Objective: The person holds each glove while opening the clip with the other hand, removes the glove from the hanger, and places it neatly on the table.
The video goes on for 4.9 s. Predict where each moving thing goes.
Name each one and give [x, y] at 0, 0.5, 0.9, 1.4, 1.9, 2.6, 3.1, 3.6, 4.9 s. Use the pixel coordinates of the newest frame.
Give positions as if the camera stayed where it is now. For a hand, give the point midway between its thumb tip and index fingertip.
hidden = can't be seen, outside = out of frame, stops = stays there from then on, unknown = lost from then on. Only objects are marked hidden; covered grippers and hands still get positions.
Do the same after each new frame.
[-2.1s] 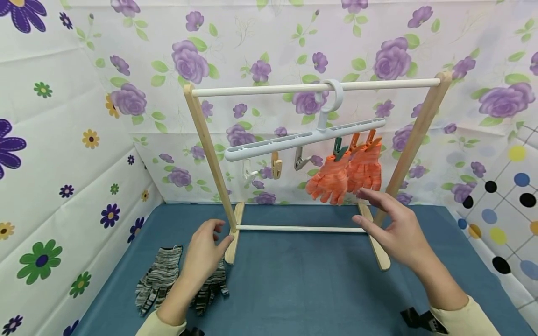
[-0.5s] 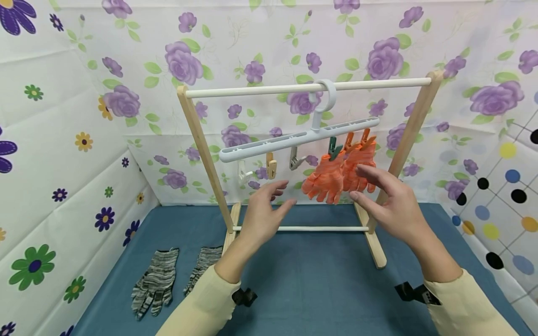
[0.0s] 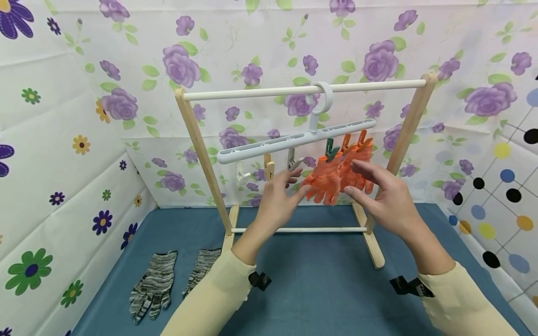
orange glove: [324, 179] [327, 180] [326, 185] [327, 193] [328, 197] [329, 198] [328, 199] [327, 198] [312, 208]
left hand: [303, 177] [317, 167] [317, 170] [318, 173] [320, 176] [319, 177] [317, 177] [317, 178] [303, 189]
right hand: [343, 177] [343, 173] [341, 170] [333, 164] [327, 154] stops

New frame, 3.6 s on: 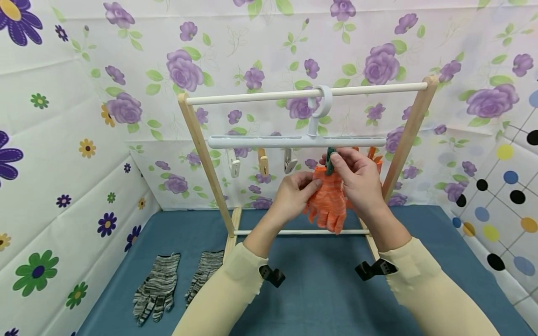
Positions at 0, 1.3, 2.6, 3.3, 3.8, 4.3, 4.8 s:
orange glove: [329, 200] [314, 210] [294, 220] [284, 224] [277, 227] [270, 229] [265, 232]
left hand: [318, 180] [305, 191] [286, 202] [275, 207] [268, 210] [262, 212] [256, 218]
right hand: [325, 154] [327, 154] [330, 155] [330, 158] [332, 163] [335, 171] [335, 183]

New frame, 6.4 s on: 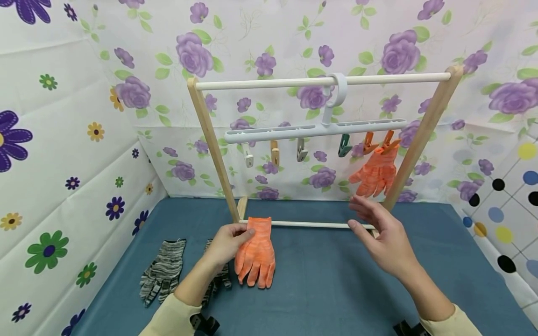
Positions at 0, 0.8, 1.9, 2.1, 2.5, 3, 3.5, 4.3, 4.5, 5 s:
orange glove: [257, 252] [256, 263] [255, 247] stops
left hand: [252, 229] [250, 238] [249, 237] [251, 235] [258, 230] [279, 217] [304, 206] [335, 184] [343, 178] [359, 165]
right hand: [346, 209] [344, 219] [352, 219] [355, 218] [361, 215] [367, 213] [380, 209] [394, 205] stops

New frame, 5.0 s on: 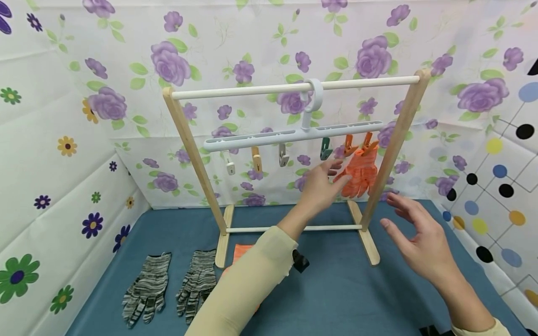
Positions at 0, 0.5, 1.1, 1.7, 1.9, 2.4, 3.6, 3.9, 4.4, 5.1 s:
orange glove: [361, 173] [362, 173] [359, 179] [358, 193] [359, 197] [361, 205] [362, 215] [361, 215] [359, 215] [354, 217]
orange clip: [367, 142] [367, 142] [367, 142] [367, 142] [367, 142] [370, 172] [369, 179] stops
left hand: [342, 167] [351, 164] [348, 169] [348, 177] [349, 180] [350, 186] [352, 195] [352, 196] [350, 196] [345, 200]
right hand: [378, 207] [380, 204] [381, 192] [378, 179] [377, 175] [367, 170] stops

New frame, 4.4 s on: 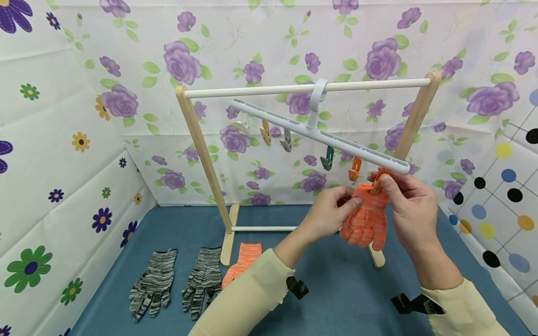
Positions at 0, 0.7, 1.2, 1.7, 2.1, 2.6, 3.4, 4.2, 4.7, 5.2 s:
orange glove: [367, 216] [361, 217] [351, 221] [342, 223] [335, 225] [327, 226] [312, 231] [301, 242] [296, 251] [295, 264]
pale gray clip hanger: [313, 133] [313, 133] [316, 133] [323, 133] stops
orange clip: [379, 180] [381, 180] [387, 174] [399, 168] [411, 175] [409, 176] [403, 169] stops
left hand: [357, 197] [352, 201] [342, 203] [333, 207] [325, 209] [318, 210] [302, 214] [291, 223] [285, 230] [285, 239]
right hand: [375, 173] [377, 173] [380, 170] [384, 169] [385, 170] [384, 171] [386, 174] [384, 188] [382, 199] [379, 211]

